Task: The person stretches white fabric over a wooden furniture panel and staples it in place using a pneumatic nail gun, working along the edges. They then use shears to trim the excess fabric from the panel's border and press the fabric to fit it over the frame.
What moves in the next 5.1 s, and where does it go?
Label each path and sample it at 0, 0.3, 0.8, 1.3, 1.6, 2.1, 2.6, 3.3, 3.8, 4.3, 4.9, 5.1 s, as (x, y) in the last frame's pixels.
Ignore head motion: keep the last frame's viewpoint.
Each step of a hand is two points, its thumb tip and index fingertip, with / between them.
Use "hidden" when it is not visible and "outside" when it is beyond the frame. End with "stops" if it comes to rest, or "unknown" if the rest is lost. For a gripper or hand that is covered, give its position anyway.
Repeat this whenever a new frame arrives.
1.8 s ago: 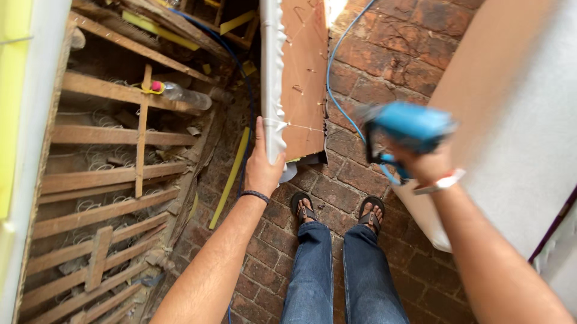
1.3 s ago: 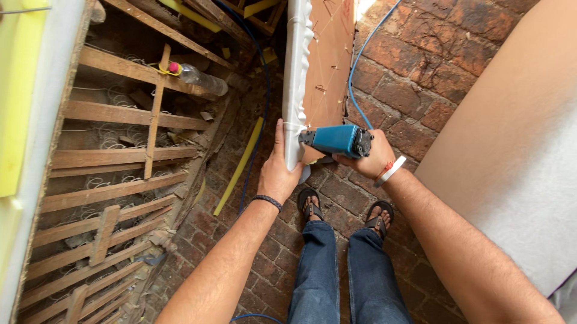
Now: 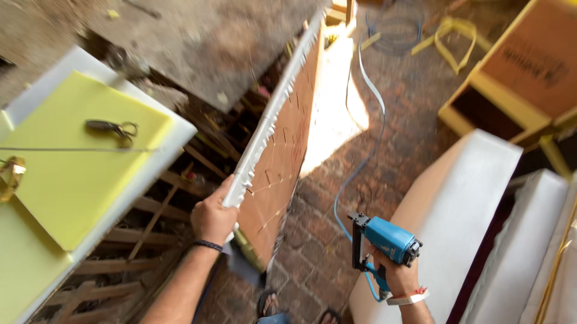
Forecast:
wooden panel upholstered in white tufted fabric: (278, 153) (277, 86) (237, 48) outside outside outside outside outside (306, 48) (307, 73) outside outside
blue pneumatic nail gun: (383, 245) (383, 156) (372, 8) outside outside outside hidden hidden outside stops
left hand: (233, 204)/(231, 175) (238, 124)/(228, 95) (284, 1)/outside outside outside outside outside outside (309, 31)/(294, 32) (319, 61)/(294, 73) outside outside
right hand: (372, 250)/(375, 244) (372, 164)/(377, 157) (367, 37)/(372, 14) outside outside outside outside outside outside/(263, 12) (254, 12)/(253, 20) outside outside

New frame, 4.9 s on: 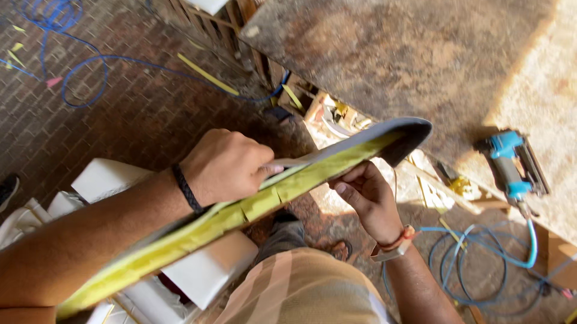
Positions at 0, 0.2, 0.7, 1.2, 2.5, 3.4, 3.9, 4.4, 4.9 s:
wooden panel upholstered in white tufted fabric: (261, 202) (296, 204) (308, 226) (295, 237) (275, 149) (285, 165) (282, 162) (289, 162) (278, 160)
left hand: (278, 169)/(256, 169) (306, 230)/(281, 228) (351, 308)/(330, 301) (271, 308)/(299, 254) (263, 187)/(274, 167) (294, 203)/(302, 181) (310, 202)/(305, 188) (285, 197)/(290, 191) (297, 196)/(286, 190)
right hand: (338, 184)/(344, 175) (364, 234)/(371, 220) (406, 249)/(380, 261) (358, 265)/(359, 248) (287, 185)/(299, 180) (324, 203)/(324, 195) (295, 191)/(302, 185) (332, 220)/(337, 207) (297, 198)/(301, 181)

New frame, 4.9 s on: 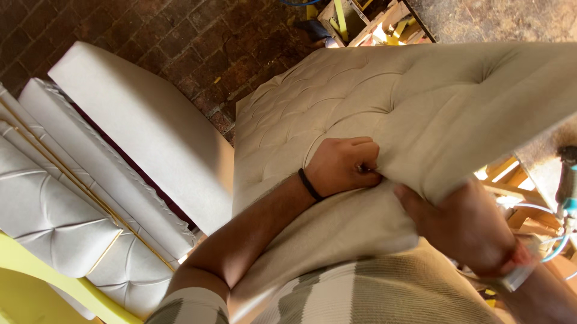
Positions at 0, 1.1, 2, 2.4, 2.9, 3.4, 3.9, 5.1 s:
wooden panel upholstered in white tufted fabric: (370, 126) (398, 137) (382, 139) (355, 97) (374, 95) (356, 106) (340, 98) (407, 86)
blue pneumatic nail gun: (568, 184) (568, 184) (568, 184) (568, 184) (568, 184) (554, 142) (415, 151) (518, 99)
left hand: (378, 176)/(366, 166) (394, 195)/(389, 193) (360, 149)/(366, 123) (351, 112)/(338, 51) (330, 115)/(321, 52) (321, 109)/(309, 50) (328, 99)/(327, 28) (378, 157)/(400, 41)
right hand: (397, 190)/(402, 167) (418, 206)/(407, 197) (382, 188)/(374, 178) (330, 118)/(323, 106) (479, 105)/(503, 81) (517, 138)/(547, 134) (363, 152)/(365, 139) (469, 109)/(511, 85)

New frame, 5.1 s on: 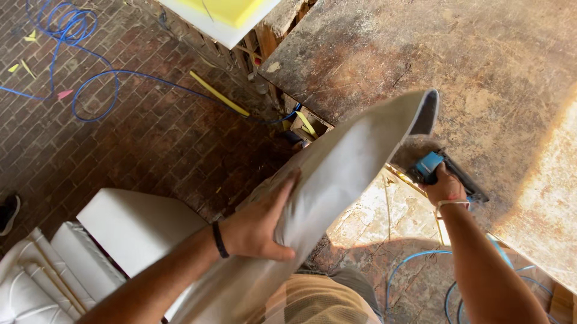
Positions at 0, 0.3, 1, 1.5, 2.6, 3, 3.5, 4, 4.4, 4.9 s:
wooden panel upholstered in white tufted fabric: (302, 198) (311, 178) (330, 206) (329, 209) (338, 214) (318, 197) (263, 169) (243, 159) (236, 153) (227, 156)
blue pneumatic nail gun: (439, 174) (444, 162) (444, 162) (444, 162) (444, 162) (444, 162) (444, 162) (445, 176) (387, 149) (298, 107)
left hand: (292, 256)/(291, 169) (298, 251)/(296, 166) (346, 196)/(366, 170) (361, 203)/(384, 160) (348, 166)/(354, 162) (378, 179)/(384, 147) (291, 131)/(291, 87) (267, 101)/(258, 62) (268, 97)/(261, 53) (251, 88)/(259, 47)
right hand: (416, 184)/(442, 159) (407, 180)/(404, 177) (427, 201)/(419, 189) (377, 188)/(379, 170) (429, 225)/(429, 216) (379, 199)/(391, 172) (296, 133)/(291, 126) (405, 191)/(443, 164) (372, 164)/(378, 157) (294, 134)/(298, 130)

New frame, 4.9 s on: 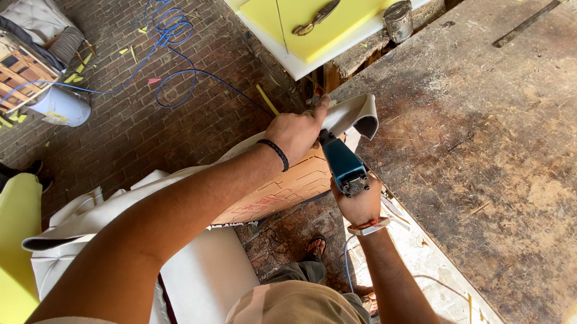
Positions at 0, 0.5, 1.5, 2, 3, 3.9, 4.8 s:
wooden panel upholstered in white tufted fabric: (266, 184) (269, 183) (265, 220) (289, 235) (306, 237) (265, 214) (259, 207)
blue pneumatic nail gun: (343, 164) (341, 164) (442, 212) (442, 212) (442, 212) (442, 212) (333, 149)
left hand: (305, 127)/(322, 94) (310, 144)/(323, 96) (269, 204)/(251, 173) (303, 188)/(319, 162) (325, 211)/(332, 184) (285, 159)/(296, 114) (279, 151)/(280, 110)
right hand: (334, 180)/(339, 176) (333, 185)/(344, 178) (323, 159)/(312, 158) (363, 175)/(350, 167) (374, 190)/(371, 181) (330, 172)/(334, 166) (328, 164)/(332, 146)

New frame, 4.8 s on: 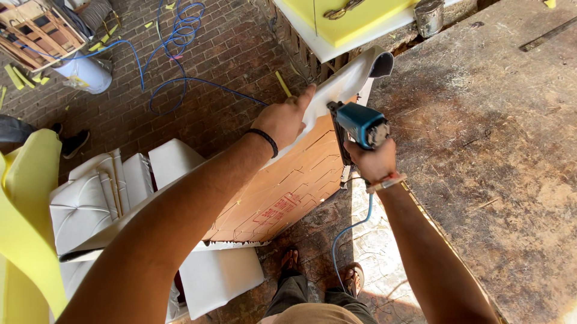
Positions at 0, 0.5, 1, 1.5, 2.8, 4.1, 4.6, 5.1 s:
wooden panel upholstered in white tufted fabric: (275, 180) (274, 182) (255, 178) (259, 179) (278, 165) (322, 207) (323, 213) (306, 209)
blue pneumatic nail gun: (358, 126) (337, 137) (306, 150) (308, 160) (444, 192) stops
left hand: (300, 127)/(307, 86) (300, 132)/(303, 84) (260, 149)/(264, 112) (260, 161)/(264, 120) (303, 117)/(287, 98) (315, 274)/(311, 236) (323, 268)/(320, 231) (329, 258)/(322, 236)
right hand: (348, 144)/(354, 128) (327, 155)/(334, 138) (305, 167)/(314, 154) (308, 178)/(316, 169) (306, 194)/(296, 206) (371, 262)/(372, 259) (377, 257)/(384, 268) (318, 266)/(330, 258)

